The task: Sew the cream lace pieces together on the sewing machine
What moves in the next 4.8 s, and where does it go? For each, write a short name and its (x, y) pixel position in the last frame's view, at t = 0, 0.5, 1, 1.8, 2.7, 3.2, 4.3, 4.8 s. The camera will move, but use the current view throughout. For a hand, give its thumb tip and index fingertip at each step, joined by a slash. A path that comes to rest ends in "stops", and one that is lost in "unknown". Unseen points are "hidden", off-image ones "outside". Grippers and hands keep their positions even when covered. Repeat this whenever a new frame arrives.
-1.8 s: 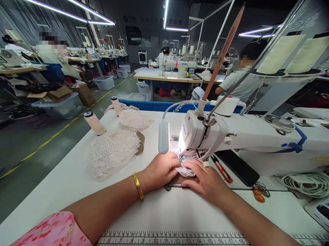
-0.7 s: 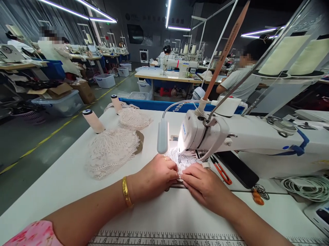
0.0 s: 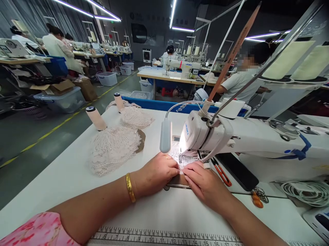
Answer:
cream lace piece: (182, 159) (179, 154) (178, 152) (183, 179) (183, 177) (184, 168) (179, 153) (176, 152)
left hand: (174, 171)/(177, 176) (177, 164)/(178, 169) (177, 164)/(178, 168) (174, 169)/(170, 173) (179, 171)/(180, 172) (179, 175)/(180, 180) unknown
right hand: (188, 175)/(182, 177) (189, 170)/(181, 167) (188, 171)/(181, 162) (200, 171)/(190, 172) (197, 175)/(185, 175) (194, 177)/(183, 178) (195, 170)/(182, 161) (192, 170)/(182, 162)

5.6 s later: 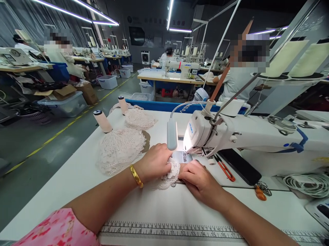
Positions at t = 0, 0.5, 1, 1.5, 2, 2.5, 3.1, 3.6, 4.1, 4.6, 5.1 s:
cream lace piece: (171, 173) (179, 174) (182, 173) (182, 174) (182, 175) (184, 173) (185, 174) (183, 171) (183, 171) (184, 165) (185, 162)
left hand: (166, 161)/(166, 163) (180, 166)/(177, 165) (187, 165)/(177, 170) (187, 168)/(187, 168) (188, 167)/(185, 172) (180, 162)/(181, 160) (185, 168)/(183, 172) (181, 164)/(181, 170) (181, 164)/(181, 169) (183, 171)/(181, 172) (181, 164)/(182, 165)
right hand: (185, 176)/(179, 181) (187, 171)/(184, 165) (189, 167)/(188, 167) (191, 166)/(191, 172) (191, 166)/(192, 171) (191, 164)/(191, 168) (195, 166)/(187, 170) (198, 167)/(187, 162) (198, 167)/(187, 161) (197, 167)/(187, 161) (191, 164)/(188, 168)

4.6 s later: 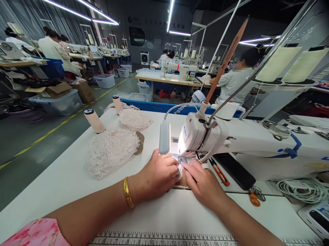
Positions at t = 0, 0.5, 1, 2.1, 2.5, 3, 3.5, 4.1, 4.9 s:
cream lace piece: (178, 169) (179, 165) (177, 163) (177, 164) (177, 162) (177, 160) (178, 160) (178, 162) (176, 155)
left hand: (176, 176)/(174, 177) (175, 168)/(176, 169) (172, 161)/(175, 168) (174, 172)/(174, 178) (173, 174)/(174, 179) (175, 165)/(174, 172) (178, 166)/(173, 171) (176, 173)/(174, 178) (175, 164)/(174, 170)
right hand: (191, 171)/(181, 164) (185, 168)/(182, 172) (185, 164)/(182, 170) (187, 174)/(180, 172) (189, 175)/(181, 176) (187, 171)/(181, 172) (189, 172)/(180, 170) (193, 173)/(184, 174) (189, 170)/(182, 167)

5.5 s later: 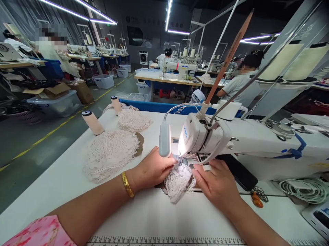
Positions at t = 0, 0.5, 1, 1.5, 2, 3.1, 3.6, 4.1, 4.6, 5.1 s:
cream lace piece: (179, 181) (187, 171) (187, 168) (186, 164) (182, 159) hidden (126, 111) (120, 111) hidden hidden
left hand: (172, 164)/(173, 167) (177, 175)/(179, 178) (175, 176)/(177, 181) (174, 174)/(175, 180) (174, 164)/(175, 169) (176, 123)/(172, 129) (133, 108)/(131, 108) (131, 113)/(128, 110) (116, 174)/(112, 170) (119, 164)/(115, 170)
right hand: (193, 172)/(189, 170) (198, 176)/(190, 178) (193, 179)/(184, 181) (192, 176)/(182, 175) (191, 170)/(182, 163) (188, 174)/(181, 169) (188, 177)/(180, 171) (187, 177)/(180, 171) (187, 176)/(182, 174) (187, 176)/(180, 174)

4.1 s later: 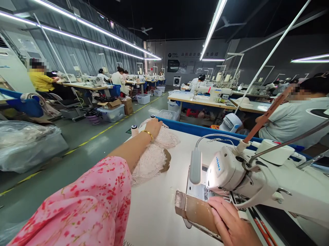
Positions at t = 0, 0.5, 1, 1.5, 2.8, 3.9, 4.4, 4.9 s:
cream lace piece: hidden (151, 162) (151, 163) outside (206, 237) (205, 242) (207, 238) (212, 234)
left hand: (165, 128)/(163, 125) (147, 180)/(145, 175) (152, 172)/(149, 176) (187, 213)/(181, 203) (210, 216)/(204, 215) (201, 202)/(198, 203) (205, 205)/(200, 212) (206, 208)/(209, 209)
right hand: (216, 214)/(207, 202) (216, 212)/(209, 206) (216, 212)/(207, 206) (206, 227)/(200, 215) (214, 214)/(216, 224) (212, 204)/(213, 214) (217, 212)/(208, 204) (228, 217)/(210, 204)

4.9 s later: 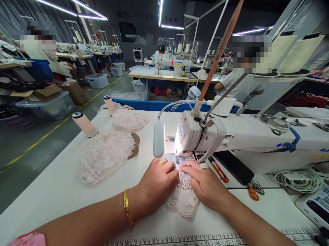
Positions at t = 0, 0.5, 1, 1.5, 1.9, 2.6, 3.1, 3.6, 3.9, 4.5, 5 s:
cream lace piece: (183, 193) (183, 192) (184, 187) (185, 186) (183, 181) (180, 166) stops
left hand: (176, 175)/(179, 175) (176, 178)/(176, 176) (178, 179)/(177, 174) (178, 179)/(178, 174) (177, 198)/(175, 180) (172, 173)/(170, 174) (180, 171)/(175, 176) (173, 172)/(179, 180) (172, 178)/(179, 183) (176, 184)/(177, 190) (176, 173)/(176, 178)
right hand: (193, 174)/(179, 171) (185, 172)/(179, 170) (186, 169)/(179, 162) (188, 168)/(180, 161) (185, 178)/(182, 171) (188, 166)/(184, 167) (189, 166)/(185, 170) (188, 167)/(186, 172) (186, 171)/(186, 178) (182, 187)/(192, 191) (181, 184)/(180, 175)

